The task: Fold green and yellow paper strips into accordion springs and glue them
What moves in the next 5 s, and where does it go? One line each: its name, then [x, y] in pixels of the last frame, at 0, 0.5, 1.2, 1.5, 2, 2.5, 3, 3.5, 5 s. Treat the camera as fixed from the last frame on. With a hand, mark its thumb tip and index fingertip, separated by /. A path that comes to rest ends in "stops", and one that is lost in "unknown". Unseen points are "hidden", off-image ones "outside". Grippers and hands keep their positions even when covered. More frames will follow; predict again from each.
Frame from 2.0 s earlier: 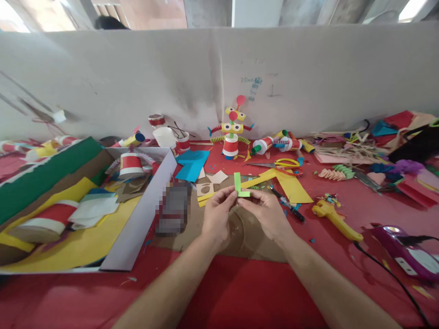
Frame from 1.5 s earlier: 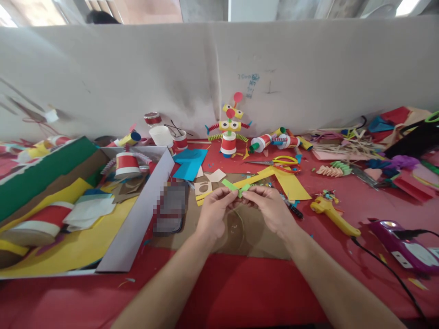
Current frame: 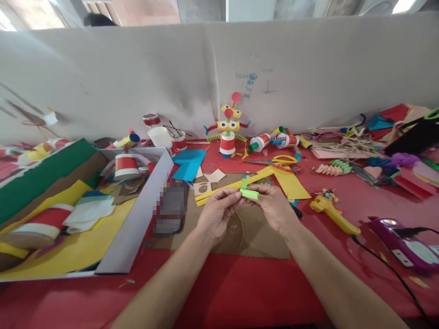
green folded paper strips: [247, 193] [240, 187] [240, 188] [241, 188] [241, 186] [236, 188] [234, 189] [239, 190] [236, 189]
right hand: [244, 193]/[242, 191] [243, 193]/[236, 186] [241, 192]/[239, 198] [244, 190]/[241, 194] [243, 190]/[239, 191] [240, 197]/[234, 200] [238, 198]/[235, 198] [242, 193]/[242, 195] [243, 191]/[241, 192]

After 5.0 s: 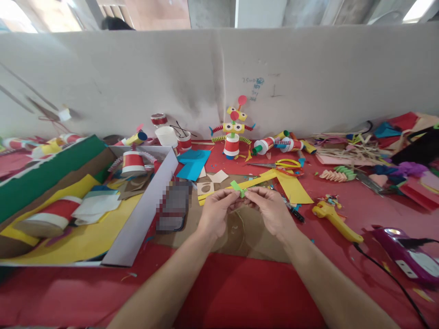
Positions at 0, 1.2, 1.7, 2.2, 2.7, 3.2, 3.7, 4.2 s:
green folded paper strips: [239, 190] [243, 195] [249, 200] [245, 193] [243, 190] [245, 190] stops
left hand: [240, 192]/[240, 193] [241, 199]/[241, 195] [246, 200]/[242, 198] [241, 194]/[237, 194] [239, 194]/[237, 190] [242, 193]/[241, 192] [240, 194]/[242, 193] [244, 195]/[244, 196]

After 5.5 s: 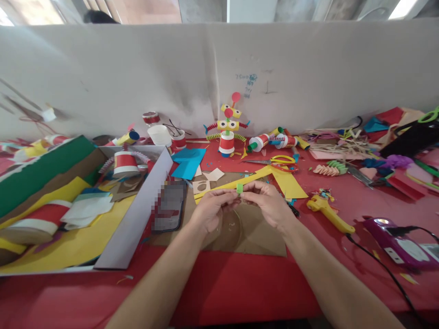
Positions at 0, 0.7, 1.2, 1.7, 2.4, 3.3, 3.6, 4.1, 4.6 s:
green folded paper strips: [240, 189] [235, 187] [245, 197] [242, 190] [234, 187] [236, 198] [235, 195] [238, 186] [239, 192]
left hand: [240, 194]/[238, 194] [236, 191]/[237, 192] [238, 203]/[241, 194] [235, 190]/[237, 183] [232, 188]/[230, 184] [235, 195]/[234, 191] [234, 196]/[234, 194] [237, 190]/[236, 191] [239, 194]/[236, 197]
right hand: [242, 194]/[243, 192] [241, 194]/[237, 186] [246, 184]/[240, 191] [243, 188]/[237, 184] [238, 194]/[235, 190] [242, 195]/[233, 189] [243, 198]/[235, 195] [241, 192]/[239, 193] [241, 193]/[238, 191]

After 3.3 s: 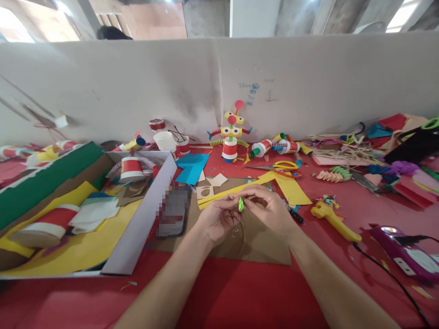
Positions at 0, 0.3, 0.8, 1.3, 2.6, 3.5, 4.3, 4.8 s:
green folded paper strips: [241, 204] [240, 201] [243, 192] [244, 198] [243, 193] [240, 197] stops

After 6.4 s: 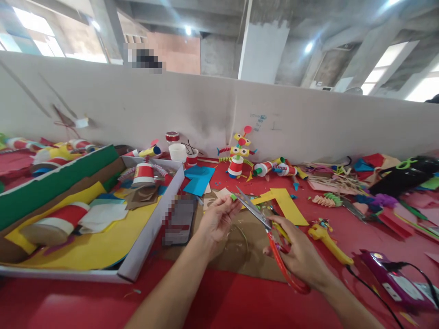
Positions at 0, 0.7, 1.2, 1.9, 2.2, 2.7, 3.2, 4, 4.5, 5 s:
green folded paper strips: [233, 197] [236, 197] [232, 195] [247, 206] [254, 211] stops
yellow and red handled scissors: [269, 229] [269, 233] [275, 186] stops
yellow hot glue gun: [327, 240] [327, 240] [327, 240] [327, 240] [327, 240] [324, 236] [323, 232] [301, 230] [297, 229] [298, 231]
left hand: [233, 199]/[232, 198] [237, 201]/[233, 203] [232, 196]/[229, 197] [249, 210]/[248, 204] [255, 216]/[254, 207] [252, 215]/[249, 209] stops
right hand: [270, 246]/[268, 220] [271, 248]/[267, 223] [282, 194]/[274, 184] [258, 208]/[256, 197] [257, 216]/[254, 209] [319, 231]/[317, 222] [329, 245]/[330, 237] [306, 246]/[291, 254] [299, 244]/[296, 263] [295, 243]/[285, 242]

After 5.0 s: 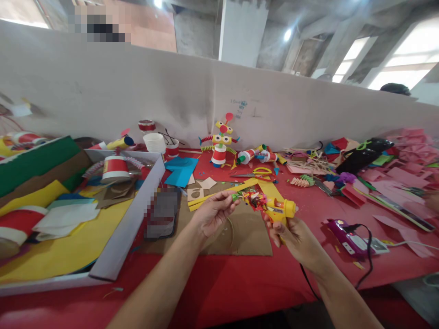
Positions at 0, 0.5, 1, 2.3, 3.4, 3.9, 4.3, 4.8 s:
yellow hot glue gun: [275, 209] [274, 208] [274, 208] [294, 210] [298, 208] stops
left hand: [233, 199]/[231, 194] [231, 199]/[231, 193] [231, 200]/[230, 193] [231, 196]/[230, 190] [238, 198]/[237, 198] [238, 201]/[240, 199] [236, 198]/[239, 192] [238, 200]/[238, 198]
right hand: [272, 220]/[264, 221] [271, 219]/[265, 223] [271, 220]/[264, 221] [295, 213]/[299, 208] [243, 201]/[241, 200] [242, 205]/[240, 202] [244, 199]/[244, 196] [239, 203]/[237, 203]

